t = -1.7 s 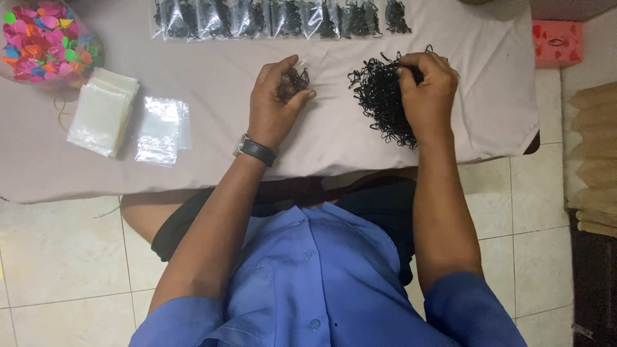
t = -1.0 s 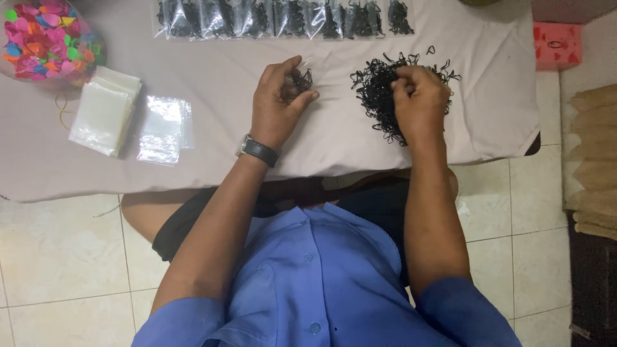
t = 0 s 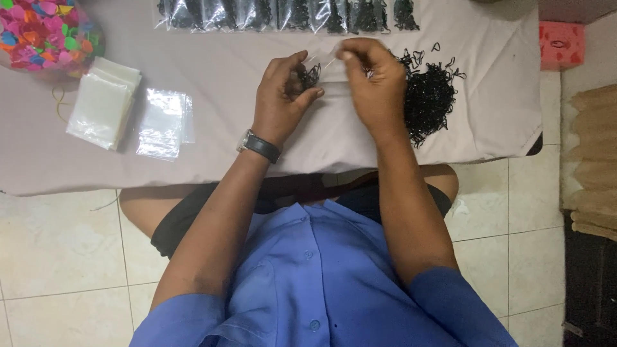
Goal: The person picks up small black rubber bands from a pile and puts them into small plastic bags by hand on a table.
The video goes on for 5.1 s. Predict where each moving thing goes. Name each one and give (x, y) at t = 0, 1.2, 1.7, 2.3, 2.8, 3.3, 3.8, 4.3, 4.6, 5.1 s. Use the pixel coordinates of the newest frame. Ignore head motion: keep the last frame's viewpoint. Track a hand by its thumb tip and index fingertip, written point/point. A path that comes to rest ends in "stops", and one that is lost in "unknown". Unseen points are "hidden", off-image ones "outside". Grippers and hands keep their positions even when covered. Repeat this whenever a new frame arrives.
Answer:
right hand: (346, 55)/(340, 47) (390, 66)/(391, 57) (333, 65)/(331, 60) (330, 62)/(326, 56) (337, 54)/(328, 47) (394, 76)/(392, 74) (335, 61)/(334, 60) (347, 64)/(342, 54) (355, 106)/(347, 109) (350, 135)/(345, 130)

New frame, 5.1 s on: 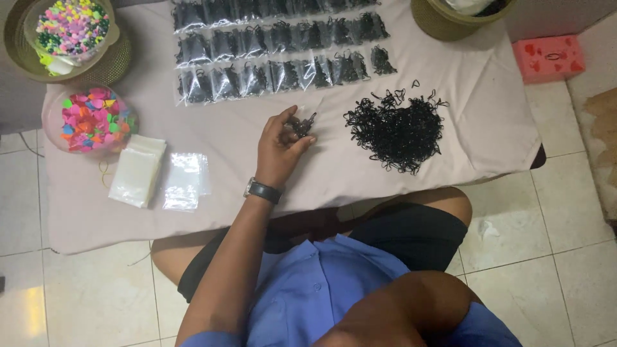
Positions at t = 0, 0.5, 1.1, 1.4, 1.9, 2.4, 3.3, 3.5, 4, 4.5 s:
right hand: (323, 180)/(320, 176) (331, 207)/(326, 198) (386, 104)/(399, 91) (388, 104)/(387, 103) (322, 116)/(318, 113) (319, 110)/(311, 105) (326, 98)/(317, 93) (357, 118)/(365, 102) (343, 104)/(342, 98) (323, 109)/(317, 106)

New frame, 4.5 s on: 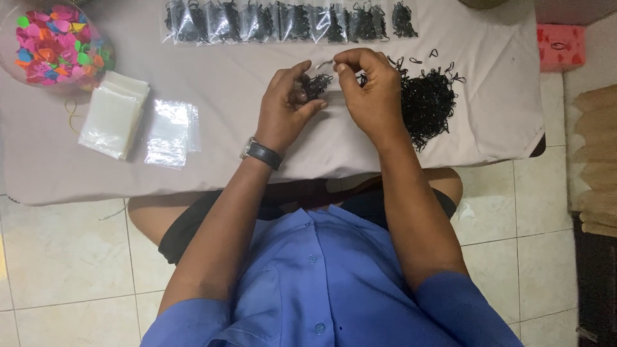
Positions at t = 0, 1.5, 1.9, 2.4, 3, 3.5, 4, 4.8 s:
left hand: (325, 104)/(309, 62) (324, 102)/(309, 63) (324, 105)/(312, 65) (325, 106)/(312, 64) (325, 102)/(307, 62) (320, 101)/(304, 59) (323, 101)/(314, 100) (321, 105)/(317, 93)
right hand: (343, 66)/(336, 61) (387, 103)/(382, 95) (388, 83)/(388, 77) (333, 69)/(331, 56) (347, 58)/(342, 52) (332, 82)/(335, 46) (333, 83)/(332, 61) (346, 63)/(346, 50)

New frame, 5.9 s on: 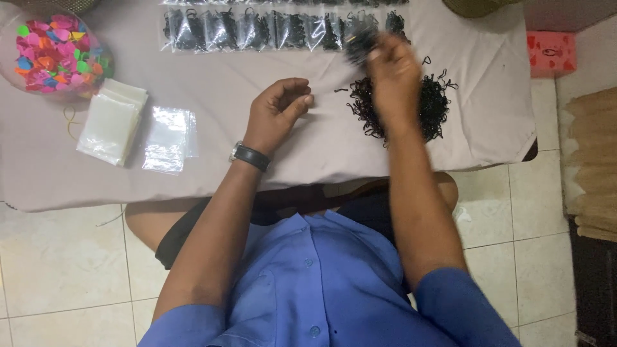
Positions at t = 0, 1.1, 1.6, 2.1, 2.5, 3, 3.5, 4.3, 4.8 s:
small clear plastic bag of black rubber bands: (362, 44) (391, 30) stops
small clear plastic bag: hidden hidden hidden hidden hidden hidden hidden (160, 143) (168, 130)
pile of black rubber bands: (400, 106) (411, 107) (420, 129) (412, 125) (409, 125) (400, 120) (400, 126) (395, 116) (399, 110)
left hand: (310, 99)/(308, 84) (311, 97)/(309, 86) (314, 104)/(314, 92) (314, 107)/(314, 94) (324, 120)/(325, 105) (321, 118)/(325, 109) (317, 119)/(324, 110) (211, 137)/(199, 119) (171, 140)/(170, 135)
right hand: (373, 55)/(377, 31) (355, 98)/(367, 81) (337, 107)/(338, 91) (413, 71)/(425, 58) (381, 85)/(380, 78) (420, 90)/(429, 81) (401, 101)/(400, 84) (369, 120)/(378, 100) (424, 92)/(423, 83)

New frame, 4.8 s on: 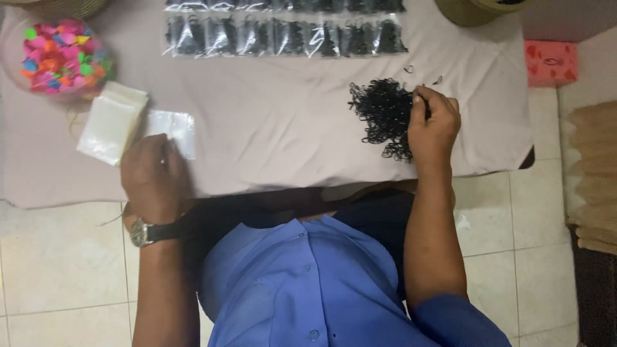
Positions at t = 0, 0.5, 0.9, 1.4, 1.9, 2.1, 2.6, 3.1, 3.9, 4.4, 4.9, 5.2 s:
small clear plastic bag: (166, 133) (165, 136) (167, 136) (152, 138) (277, 137) (303, 135) (302, 146) (309, 133) (297, 115) (305, 109) stops
left hand: (169, 143)/(167, 139) (162, 149)/(160, 143) (165, 147)/(161, 140) (133, 146)/(137, 138) (270, 137)/(271, 129) (298, 130)/(300, 130) (301, 127)/(301, 127) (303, 135)/(296, 102) (313, 123)/(305, 86) (322, 115)/(312, 78) (320, 114)/(305, 76) (320, 114)/(306, 77)
right hand: (418, 98)/(417, 90) (389, 89)/(393, 77) (398, 99)/(402, 90) (430, 80)/(425, 74) (361, 105)/(357, 89) (307, 128)/(309, 122) (311, 128)/(315, 127) (314, 130)/(315, 124) (368, 116)/(379, 101) (363, 95)/(362, 94) (357, 99)/(364, 86) (368, 106)/(369, 101)

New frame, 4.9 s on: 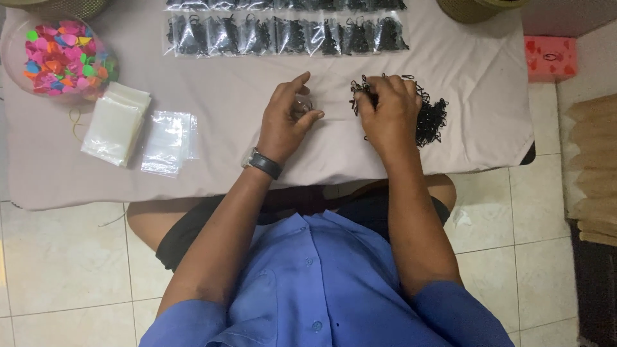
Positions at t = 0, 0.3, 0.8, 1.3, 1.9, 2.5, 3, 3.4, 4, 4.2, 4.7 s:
right hand: (359, 96)/(367, 83) (370, 102)/(371, 97) (339, 89)/(340, 81) (330, 87)/(332, 87) (328, 91)/(331, 91) (332, 86)/(327, 83) (374, 99)/(376, 96) (366, 101)/(367, 92) (353, 79)/(349, 70) (342, 112)/(361, 79) (364, 92)/(363, 86)

